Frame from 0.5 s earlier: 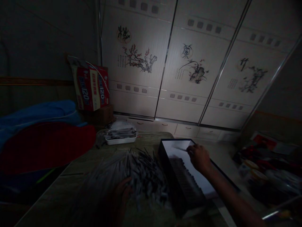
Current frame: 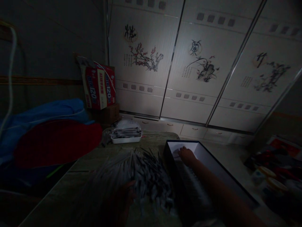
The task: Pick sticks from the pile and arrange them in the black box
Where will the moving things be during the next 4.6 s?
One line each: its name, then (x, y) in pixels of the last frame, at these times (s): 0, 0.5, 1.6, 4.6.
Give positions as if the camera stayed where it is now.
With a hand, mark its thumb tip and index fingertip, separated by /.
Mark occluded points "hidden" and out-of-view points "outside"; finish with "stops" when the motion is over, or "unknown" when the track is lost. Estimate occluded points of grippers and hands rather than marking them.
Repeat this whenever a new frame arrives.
thin wrapped stick: (179, 156) (180, 159) (180, 163) (180, 163)
right hand: (178, 159)/(178, 154) (179, 155)/(180, 151) (129, 214)/(126, 201) unknown

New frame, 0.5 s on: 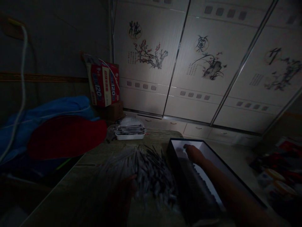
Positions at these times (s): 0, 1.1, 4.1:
left hand: (132, 184)/(135, 178) (124, 177)/(127, 173) (125, 178)/(124, 172)
right hand: (183, 153)/(183, 149) (133, 207)/(130, 195) unknown

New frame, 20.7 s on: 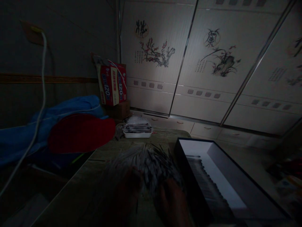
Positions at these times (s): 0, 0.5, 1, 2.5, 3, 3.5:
right hand: (162, 187)/(160, 192) (153, 188)/(147, 180) (153, 194)/(148, 185) (158, 185)/(157, 182) (156, 188)/(153, 188) (156, 188)/(154, 187)

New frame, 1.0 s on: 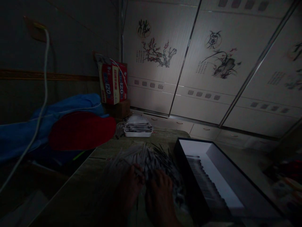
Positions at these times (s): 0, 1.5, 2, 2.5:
right hand: (153, 192)/(148, 183) (159, 183)/(157, 181) (156, 186)/(154, 186) (157, 186)/(154, 185)

